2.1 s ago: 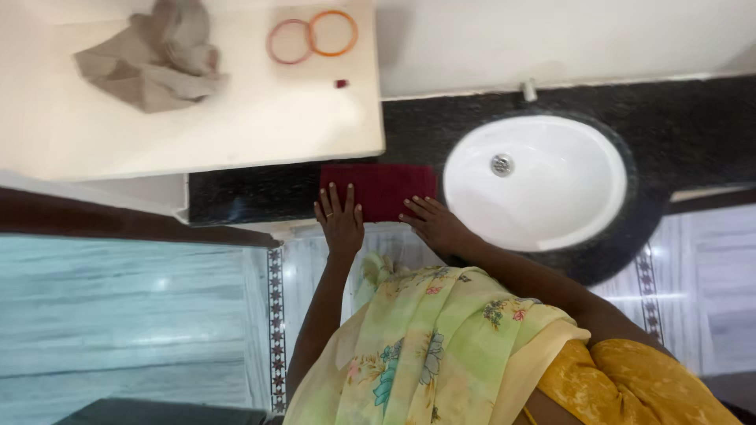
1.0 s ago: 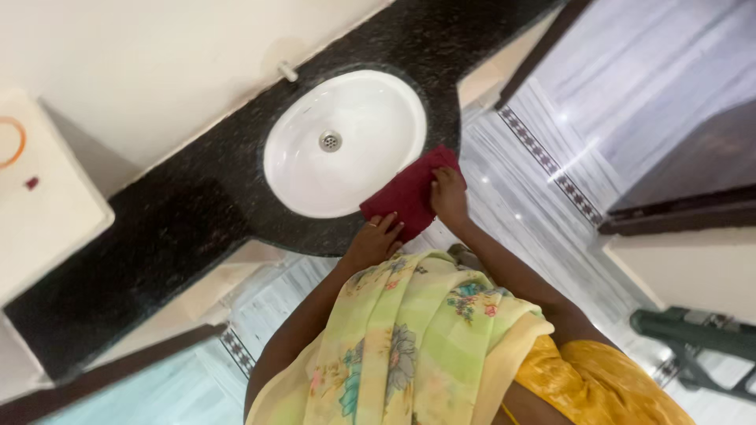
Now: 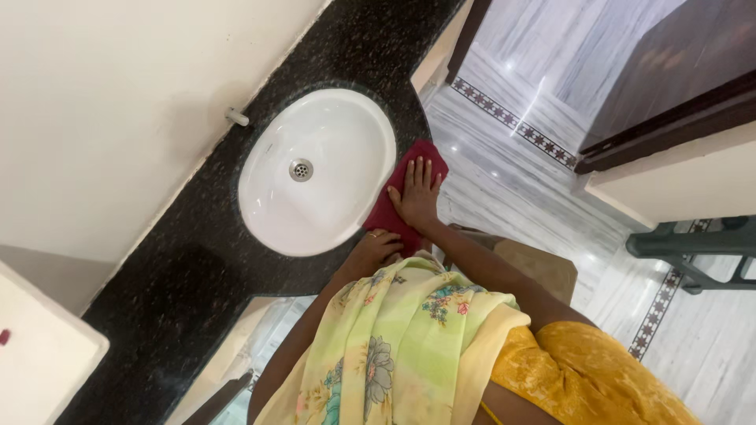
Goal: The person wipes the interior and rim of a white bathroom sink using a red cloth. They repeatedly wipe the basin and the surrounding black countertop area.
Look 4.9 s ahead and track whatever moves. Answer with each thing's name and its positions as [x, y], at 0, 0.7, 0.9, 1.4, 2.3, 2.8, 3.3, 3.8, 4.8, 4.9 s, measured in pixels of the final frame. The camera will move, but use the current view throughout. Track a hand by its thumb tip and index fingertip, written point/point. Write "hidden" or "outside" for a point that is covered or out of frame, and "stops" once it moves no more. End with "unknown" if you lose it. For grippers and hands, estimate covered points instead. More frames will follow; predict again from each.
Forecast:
red cloth: [405, 198] [391, 106] [373, 82] [432, 32] [446, 13] [405, 109] [409, 198] [408, 150] [272, 125] [252, 160]
left hand: [397, 257]/[402, 247] [426, 177]/[426, 156] [438, 164]/[435, 139] [437, 163]/[430, 146] [429, 150]/[417, 123] [415, 162]/[403, 137] [396, 259]/[397, 248] [356, 245]/[354, 235] [365, 243]/[357, 233] [364, 245]/[356, 237]
right hand: [389, 189]/[413, 162] [370, 114]/[366, 77] [355, 94]/[340, 64] [395, 0]/outside outside [386, 109]/[399, 80] [387, 209]/[398, 178] [388, 151]/[396, 120] [256, 162]/[245, 134] [251, 197]/[231, 177]

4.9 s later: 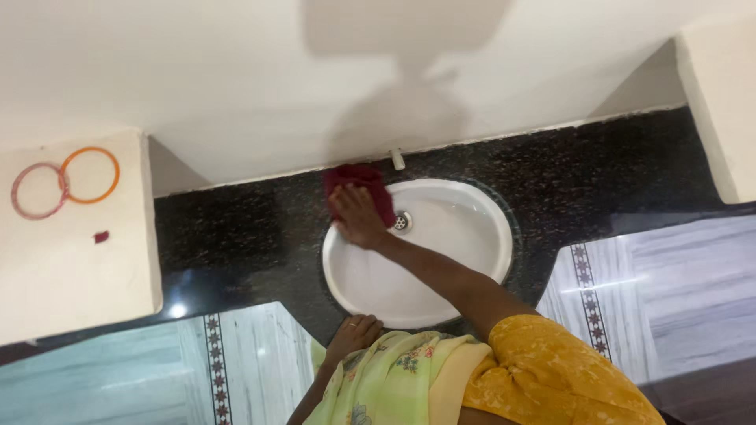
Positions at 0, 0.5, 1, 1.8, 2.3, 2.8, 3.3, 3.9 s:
red cloth: [359, 196] [327, 227] [363, 284] [396, 320] [413, 322] [434, 323] [461, 325] [495, 281]
left hand: [380, 336]/[380, 322] [373, 341]/[375, 332] [351, 345]/[355, 340] [373, 359]/[365, 321] [385, 364]/[394, 346] [399, 379]/[406, 366] [404, 373]/[418, 364] [430, 359]/[446, 343]
right hand: [333, 222]/[333, 195] [305, 246]/[298, 219] [338, 320]/[330, 288] [419, 317]/[423, 309] [455, 333]/[479, 325] [470, 324]/[498, 315] [442, 307]/[476, 301] [480, 270]/[508, 251]

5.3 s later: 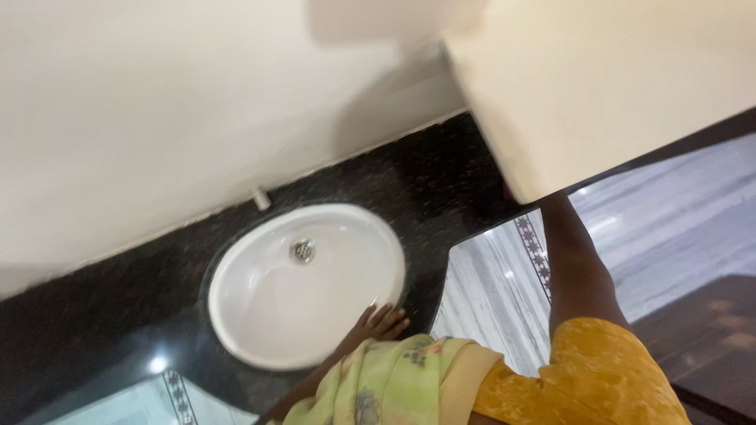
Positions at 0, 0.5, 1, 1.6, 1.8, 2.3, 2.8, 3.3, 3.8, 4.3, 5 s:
red cloth: hidden [402, 249] [297, 391] [188, 367] [165, 338] [188, 272] [334, 236] [309, 372] [281, 349] [258, 303] [317, 250]
left hand: [395, 348]/[405, 319] [387, 344]/[397, 323] [225, 406]/[219, 388] outside/[184, 407] [220, 405]/[199, 385] [232, 360]/[222, 342] [290, 358]/[289, 339] [298, 381]/[289, 361] [256, 374]/[252, 366] [255, 364]/[248, 352] [257, 364]/[255, 357]
right hand: [511, 143]/[534, 118] [387, 263]/[387, 229] [273, 402]/[277, 366] [187, 385]/[161, 368] [162, 357]/[139, 343] [195, 299]/[170, 280] [336, 260]/[331, 225] [283, 380]/[315, 372] [265, 371]/[258, 347] [244, 326]/[227, 312] [307, 266]/[300, 243]

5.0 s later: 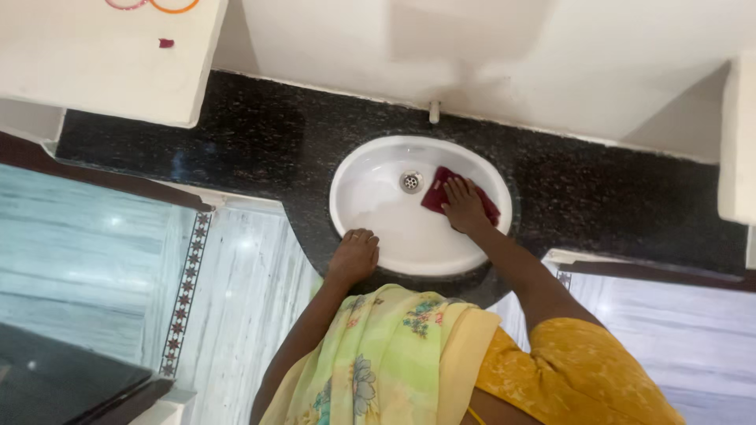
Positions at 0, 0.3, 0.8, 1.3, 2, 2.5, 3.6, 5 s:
red cloth: [459, 198] [443, 254] [377, 267] [329, 231] [338, 175] [332, 141] [165, 155] [404, 279]
left hand: [376, 250]/[374, 244] [372, 259]/[373, 242] [354, 259]/[353, 236] [292, 189]/[295, 182] [362, 184]/[344, 158] [337, 150]/[340, 125] [179, 120]/[162, 105] [376, 310]/[401, 304]
right hand: [443, 205]/[447, 184] [414, 262]/[434, 246] [376, 252]/[366, 247] [361, 254]/[361, 236] [355, 237]/[366, 216] [362, 246]/[370, 225] [365, 243]/[372, 223] [395, 282]/[426, 272]

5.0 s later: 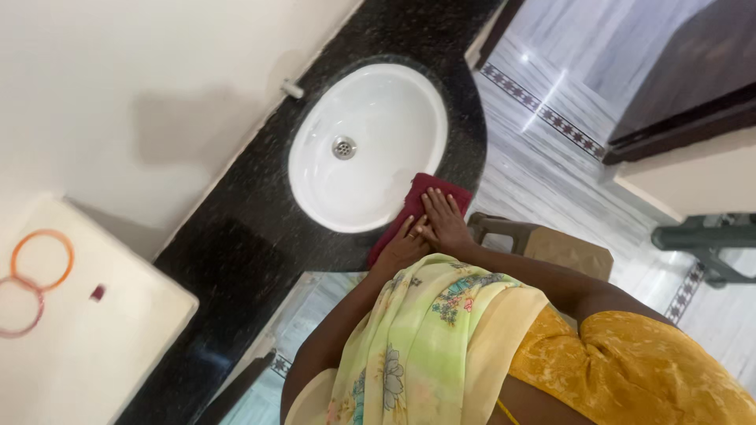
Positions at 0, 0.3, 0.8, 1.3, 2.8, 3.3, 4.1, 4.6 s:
red cloth: [419, 216] [448, 199] [461, 152] [446, 80] [434, 162] [412, 226] [434, 183] [414, 87]
left hand: [432, 256]/[439, 232] [462, 236]/[461, 207] [490, 172]/[470, 147] [477, 96]/[455, 67] [447, 186]/[440, 163] [419, 260]/[423, 238] [456, 208]/[441, 181] [432, 99]/[416, 77]
right hand: [417, 226]/[424, 194] [443, 196]/[457, 169] [443, 145]/[447, 114] [421, 73]/[425, 41] [435, 169]/[440, 137] [420, 241]/[426, 209] [421, 179]/[431, 150] [398, 71]/[404, 44]

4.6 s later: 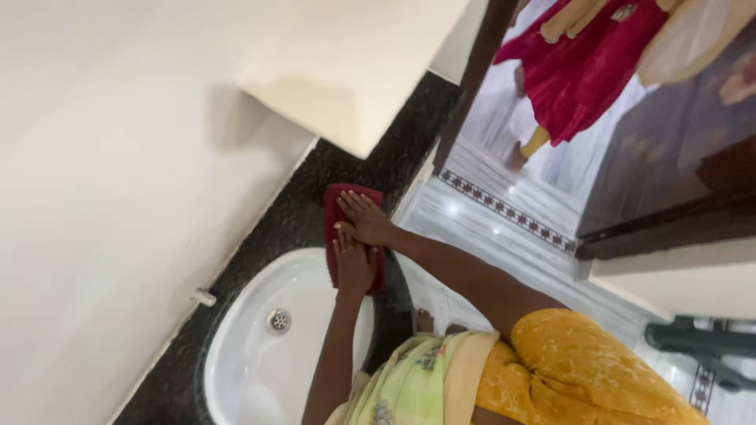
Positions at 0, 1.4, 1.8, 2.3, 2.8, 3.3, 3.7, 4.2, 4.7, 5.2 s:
red cloth: [354, 236] [381, 184] [397, 284] [365, 385] [343, 404] [340, 393] [336, 380] [350, 393] [377, 399] [384, 364]
left hand: [374, 246]/[355, 227] [394, 214]/[378, 189] [418, 319]/[405, 290] [358, 424]/[356, 397] [354, 412]/[336, 388] [350, 398]/[331, 376] [342, 372]/[342, 378] [352, 397]/[337, 381] [392, 415]/[380, 389] [406, 376]/[389, 350]
right hand: [336, 227]/[339, 196] [378, 181]/[383, 155] [414, 280]/[406, 260] [387, 386]/[389, 367] [359, 411]/[340, 387] [352, 398]/[334, 374] [341, 366]/[338, 356] [359, 388]/[347, 367] [395, 397]/[385, 376] [404, 363]/[395, 336]

